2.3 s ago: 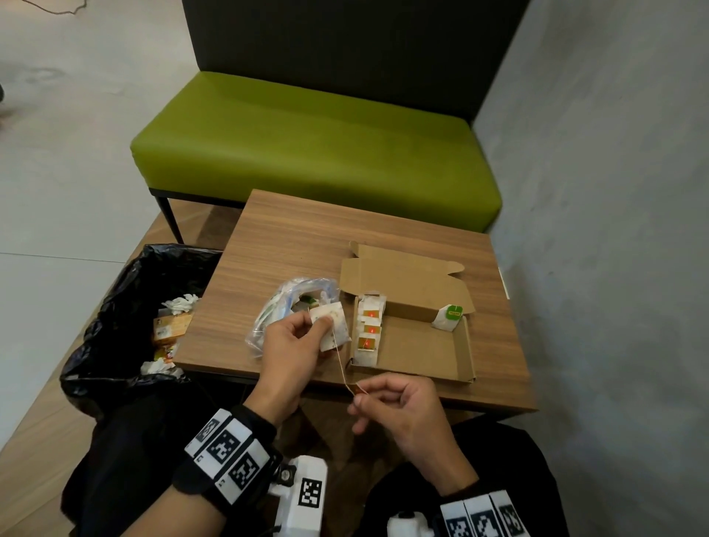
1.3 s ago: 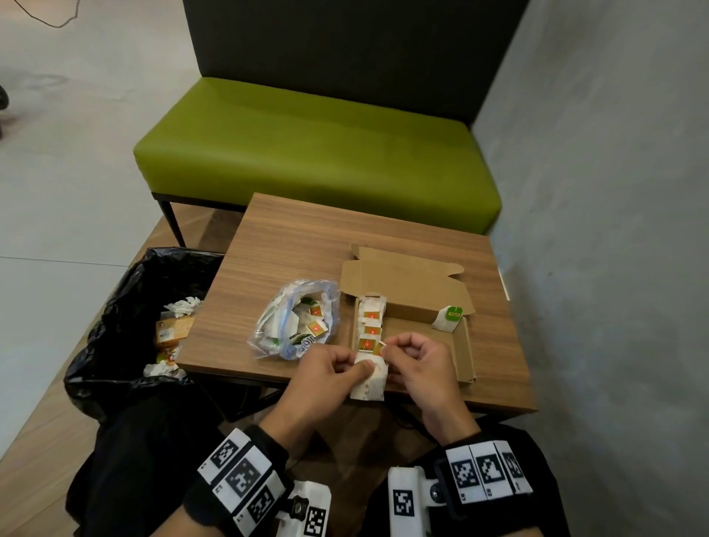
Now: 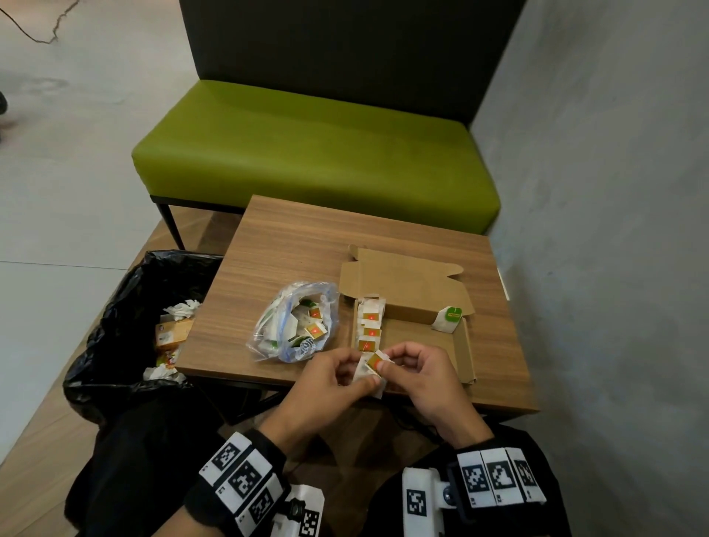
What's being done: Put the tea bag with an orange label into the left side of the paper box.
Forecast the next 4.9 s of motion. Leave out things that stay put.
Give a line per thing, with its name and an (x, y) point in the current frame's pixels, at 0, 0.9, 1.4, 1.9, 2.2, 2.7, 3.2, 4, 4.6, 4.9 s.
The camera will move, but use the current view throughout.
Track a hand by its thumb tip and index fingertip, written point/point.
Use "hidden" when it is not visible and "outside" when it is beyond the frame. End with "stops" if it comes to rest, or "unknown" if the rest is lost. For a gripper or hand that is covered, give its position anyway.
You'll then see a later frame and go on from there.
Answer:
tea bag with orange label: (371, 370) (383, 344) (371, 349) stops
clear plastic bag of tea bags: (295, 321) (295, 321) (295, 321) (295, 321) (295, 321) (295, 321) (295, 321) (299, 315) (304, 314) (307, 313)
left hand: (378, 379)/(379, 359) (370, 373)/(365, 353) (359, 359)/(351, 355) (355, 356)/(352, 356) (355, 357)/(351, 358) (356, 357)/(350, 361) (340, 328)/(330, 340) (297, 343)/(299, 309) (301, 340)/(298, 304) (302, 338)/(294, 301)
right hand: (376, 366)/(376, 357) (394, 346)/(392, 338) (375, 343)/(370, 337) (367, 359)/(367, 347) (368, 355)/(376, 334) (373, 352)/(380, 352) (383, 336)/(382, 339) (313, 332)/(314, 324) (317, 328)/(318, 322) (340, 313)/(334, 301)

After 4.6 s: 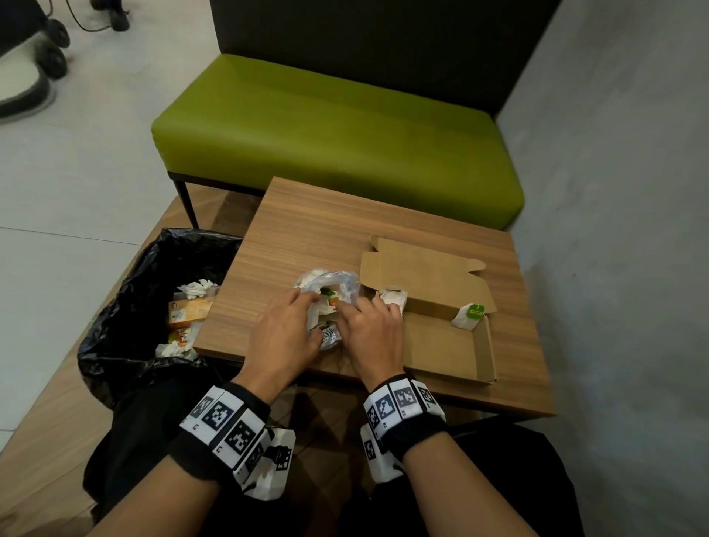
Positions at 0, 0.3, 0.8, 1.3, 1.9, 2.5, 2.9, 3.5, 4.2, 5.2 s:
tea bag with orange label: hidden hidden (382, 343) (396, 362) (397, 358) (392, 371) (408, 352) (420, 315) (421, 311) (429, 310)
left hand: (322, 328)/(320, 291) (324, 326)/(316, 288) (365, 326)/(368, 302) (387, 352)/(389, 354) (384, 344)/(387, 348) (385, 353)/(391, 351) (396, 335)/(401, 334) (383, 349)/(393, 341) (381, 337)/(389, 331) (329, 344)/(325, 301)
right hand: (337, 317)/(339, 311) (364, 304)/(358, 291) (393, 337)/(389, 323) (408, 346)/(407, 336) (405, 346)/(410, 341) (395, 361)/(400, 354) (408, 348)/(409, 348) (420, 311)/(420, 315) (428, 312)/(427, 315) (338, 311)/(329, 306)

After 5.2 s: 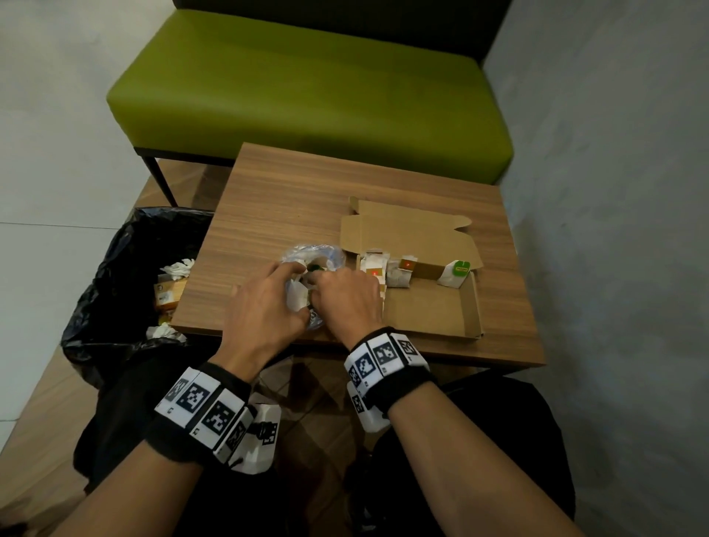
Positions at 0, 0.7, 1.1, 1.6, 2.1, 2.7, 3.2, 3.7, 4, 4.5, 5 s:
tea bag with orange label: hidden (300, 281) (338, 290) (366, 295) (405, 279) (397, 280) stops
clear plastic bag of tea bags: (310, 279) (296, 267) (305, 267) (293, 273) (293, 273) (299, 272) (286, 323) (321, 392) (340, 433) (347, 423) (354, 420)
left hand: (309, 312)/(302, 268) (300, 293)/(276, 253) (307, 277)/(311, 259) (363, 287)/(364, 288) (376, 322)/(378, 307) (286, 264)/(268, 259) (253, 288)/(262, 303) (284, 351)/(294, 377) (337, 364)/(340, 338) (353, 349)/(350, 357) (318, 352)/(328, 374)
right hand: (316, 278)/(308, 274) (315, 285)/(311, 278) (353, 299)/(354, 287) (375, 302)/(379, 288) (410, 281)/(412, 286) (413, 281)/(411, 284) (303, 302)/(320, 268) (366, 353)/(357, 342) (374, 366)/(357, 371) (369, 383)/(368, 368) (389, 362)/(361, 378)

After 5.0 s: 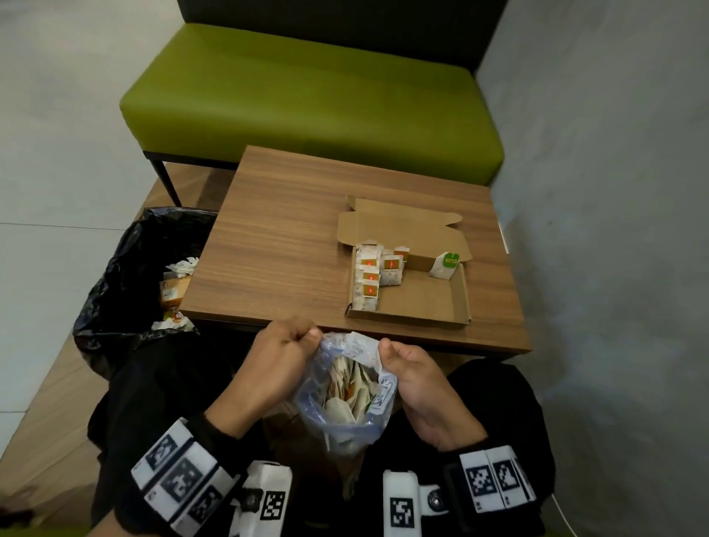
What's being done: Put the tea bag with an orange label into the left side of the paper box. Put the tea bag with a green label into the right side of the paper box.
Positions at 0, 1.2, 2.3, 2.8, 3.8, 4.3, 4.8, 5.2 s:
clear plastic bag of tea bags: (348, 391) (356, 396) (344, 388) (306, 320) (271, 274) (270, 261) (274, 239) (269, 240)
pair of tea bags with green labels: hidden hidden hidden hidden hidden hidden (314, 237) (331, 257)
left hand: (315, 328)/(324, 349) (351, 344)/(350, 341) (351, 337)/(341, 359) (271, 275)/(280, 313) (255, 238)/(260, 255) (244, 222)/(247, 243) (254, 209)/(248, 226) (317, 246)/(315, 235)
right hand: (381, 340)/(354, 355) (384, 357)/(371, 365) (378, 348)/(368, 361) (340, 316)/(355, 292) (278, 273)/(271, 265) (276, 265)/(278, 258) (320, 237)/(319, 236) (335, 261)/(333, 258)

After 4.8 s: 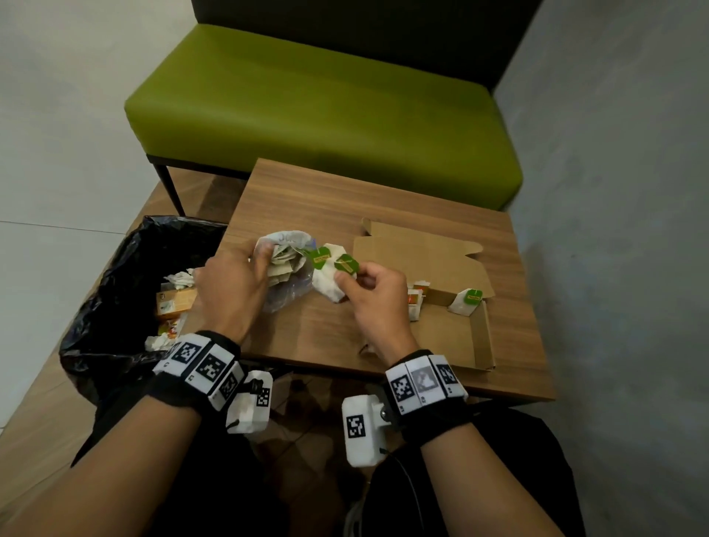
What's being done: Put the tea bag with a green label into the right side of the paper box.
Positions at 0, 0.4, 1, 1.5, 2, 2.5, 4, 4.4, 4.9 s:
pair of tea bags with green labels: (331, 271) (350, 296) (370, 307) (381, 327) (386, 332) (416, 338) (468, 311) stops
left hand: (267, 238)/(258, 253) (336, 286)/(334, 272) (349, 296)/(356, 307) (364, 325)/(377, 330) (379, 329)/(390, 324) (410, 332)/(417, 330) (419, 366)/(426, 358) (415, 367)/(422, 360) (271, 266)/(273, 245)
right hand: (338, 272)/(337, 271) (354, 300)/(351, 296) (389, 311)/(390, 308) (385, 322)/(386, 316) (391, 318)/(400, 301) (413, 330)/(414, 316) (472, 305)/(475, 296) (472, 307)/(476, 298) (442, 294)/(443, 287)

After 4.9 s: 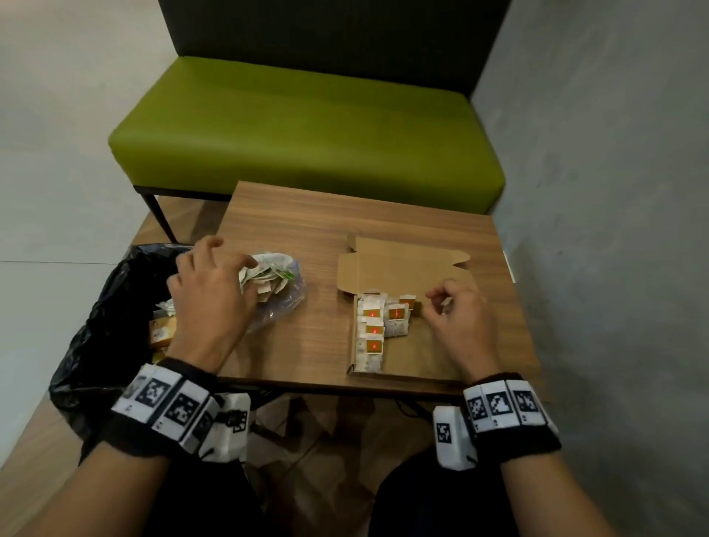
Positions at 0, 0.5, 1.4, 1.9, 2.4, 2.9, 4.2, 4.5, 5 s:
clear plastic bag of tea bags: (270, 287) (270, 302) (271, 320) (271, 295) (257, 269) (247, 285) stops
tea bag with green label: hidden hidden hidden (294, 280) (326, 289) (308, 313) (342, 323) (336, 335) (354, 342)
tea bag with green label: hidden hidden hidden (289, 278) (315, 281) (300, 301) (279, 320) stops
left hand: (249, 289)/(250, 268) (250, 313)/(255, 282) (253, 333)/(260, 294) (272, 323)/(252, 274) (258, 298)/(229, 257) (304, 337)/(304, 314) (349, 345)/(337, 314) (332, 332)/(341, 342) (345, 333)/(357, 332)
right hand: (423, 303)/(423, 296) (294, 310)/(284, 296) (289, 313)/(285, 309) (293, 287)/(297, 277) (322, 281)/(321, 284) (303, 307)/(303, 311) (346, 313)/(345, 301) (349, 307)/(354, 304) (358, 336)/(357, 329)

